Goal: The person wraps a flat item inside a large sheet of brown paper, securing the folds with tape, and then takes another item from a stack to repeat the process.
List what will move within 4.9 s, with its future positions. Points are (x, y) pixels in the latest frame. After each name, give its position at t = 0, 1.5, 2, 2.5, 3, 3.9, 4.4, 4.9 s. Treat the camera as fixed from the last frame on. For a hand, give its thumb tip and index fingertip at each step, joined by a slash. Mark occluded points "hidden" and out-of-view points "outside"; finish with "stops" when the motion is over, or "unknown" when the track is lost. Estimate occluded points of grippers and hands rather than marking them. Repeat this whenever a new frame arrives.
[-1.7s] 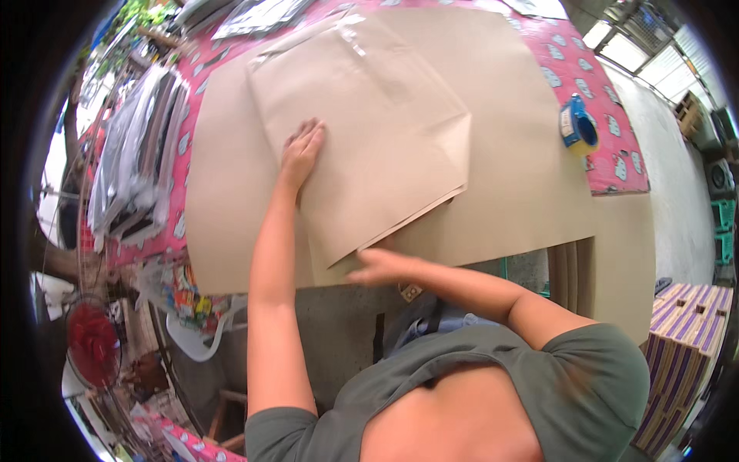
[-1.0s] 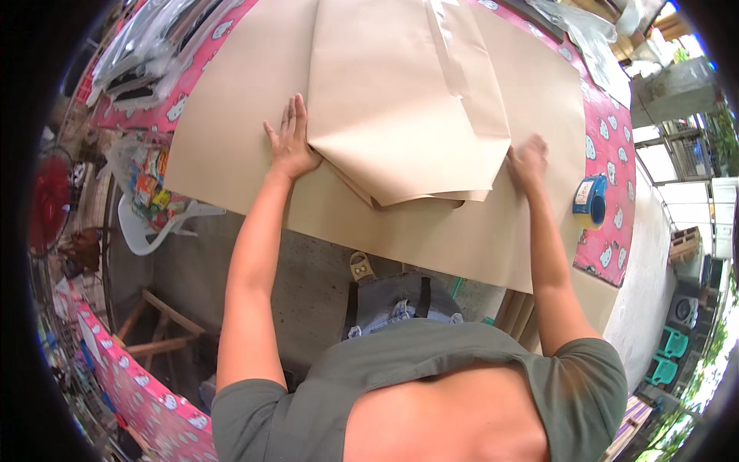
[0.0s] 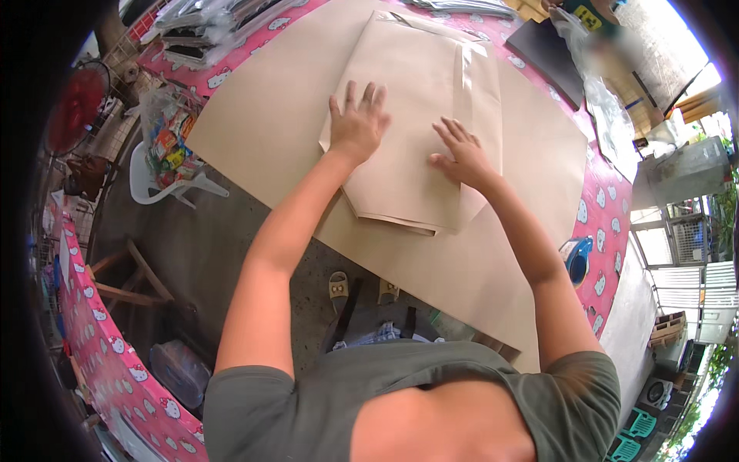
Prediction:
brown paper-wrapped package: (416, 121) (428, 122) (421, 104) (417, 105) (428, 102) (401, 113) (401, 129) (414, 117)
blue tape dispenser: (576, 259) (576, 259) (576, 259) (576, 259) (576, 259) (530, 152) (336, 89) (486, 161)
left hand: (373, 129)/(370, 123) (369, 161)/(385, 119) (370, 145)/(378, 123) (372, 136)/(339, 112) (381, 137)/(331, 105) (327, 110)/(282, 98) (334, 110)/(292, 97) (378, 100)/(362, 69)
right hand: (446, 177)/(451, 158) (483, 213)/(510, 193) (473, 160)/(480, 166) (443, 142)/(466, 130) (514, 128)/(515, 126) (545, 167)/(554, 142) (339, 75)/(338, 62) (493, 143)/(478, 152)

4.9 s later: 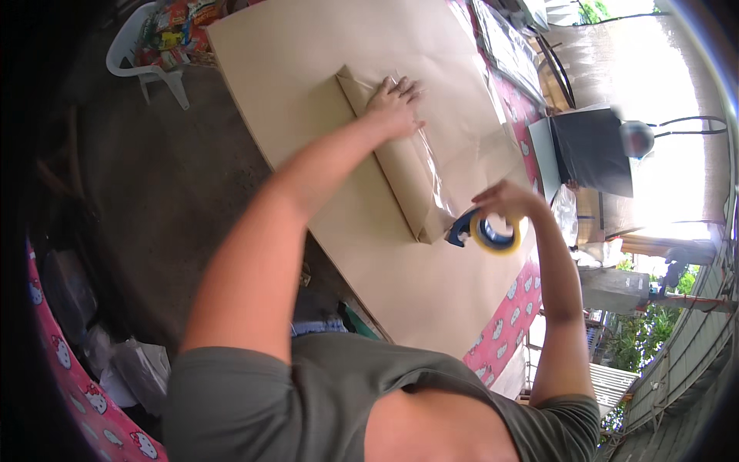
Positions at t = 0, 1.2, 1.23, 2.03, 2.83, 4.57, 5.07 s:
brown paper-wrapped package: (433, 150) (438, 131) (438, 131) (549, 110) (466, 456) hidden hidden
blue tape dispenser: (487, 230) (495, 318) stops
left hand: (419, 119)/(425, 83) (362, 42)/(354, 46) (368, 43)/(365, 47) outside (480, 428)/(465, 425) unknown
right hand: (492, 214)/(478, 216) (453, 251)/(449, 250) (458, 252)/(452, 241) (556, 202)/(551, 204) outside unknown

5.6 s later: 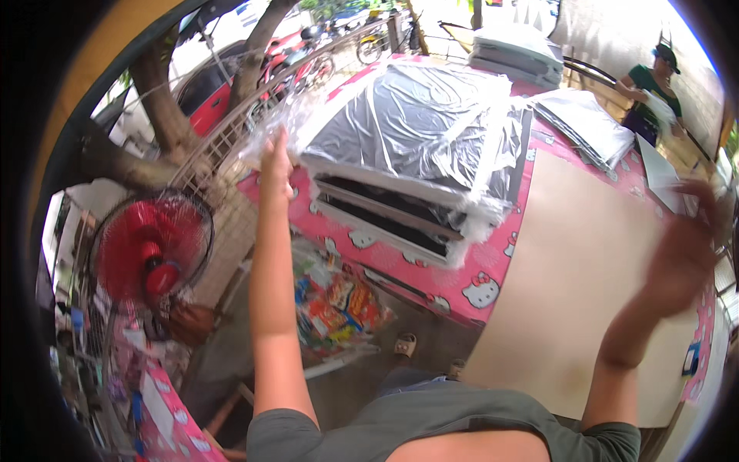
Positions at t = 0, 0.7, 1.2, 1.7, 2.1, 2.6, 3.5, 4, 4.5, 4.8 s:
plastic-wrapped black panels: (406, 125) (436, 142) (443, 193) (440, 218) (508, 324) (692, 330) (676, 303) (671, 286) (667, 280) (624, 250)
left hand: (270, 135)/(268, 136) (339, 156)/(342, 162) (340, 262)/(350, 257) (361, 190)/(377, 204) (405, 308)/(408, 303) (643, 356)/(653, 331) (708, 295)/(708, 245) (701, 276)/(705, 229) (691, 254)/(692, 206) (683, 227)/(679, 180)
right hand: (631, 190)/(616, 161) (539, 163)/(525, 176) (568, 196)/(547, 199) (520, 195)/(513, 215) (563, 384)/(571, 363) unknown

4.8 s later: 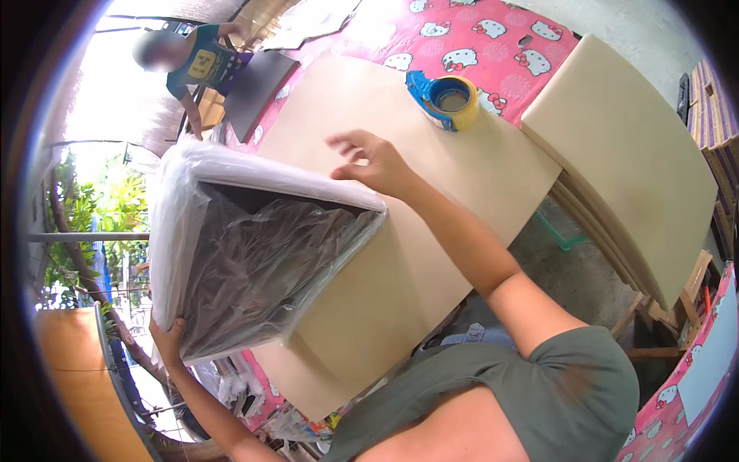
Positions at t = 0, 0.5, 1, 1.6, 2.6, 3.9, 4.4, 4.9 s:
plastic-wrapped black panels: (254, 260) (250, 252) (243, 248) (258, 248) (253, 240) (269, 246) (305, 260) (340, 248)
left hand: (178, 316)/(157, 303) (175, 329)/(159, 312) (190, 325)/(167, 309) (194, 321)/(171, 306) (193, 315)/(168, 304) (244, 339)/(237, 330) (225, 237)/(235, 236) (284, 185)/(273, 177)
right hand: (333, 163)/(330, 146) (303, 184)/(297, 173) (294, 179)/(295, 171) (288, 146)/(286, 139) (279, 113)/(280, 107) (345, 211)/(335, 147) (407, 249)/(410, 242) (399, 291)/(397, 294)

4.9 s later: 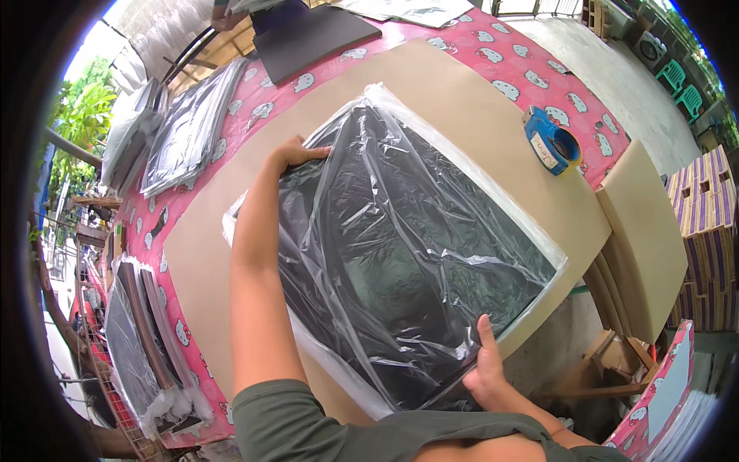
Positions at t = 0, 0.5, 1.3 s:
plastic-wrapped black panels: (398, 254) (374, 254) (405, 274)
left hand: (330, 152)/(304, 139) (259, 308)/(250, 302) (364, 393)/(357, 384)
right hand: (486, 316)/(460, 319) (470, 298)/(445, 303) (531, 267)/(524, 260)

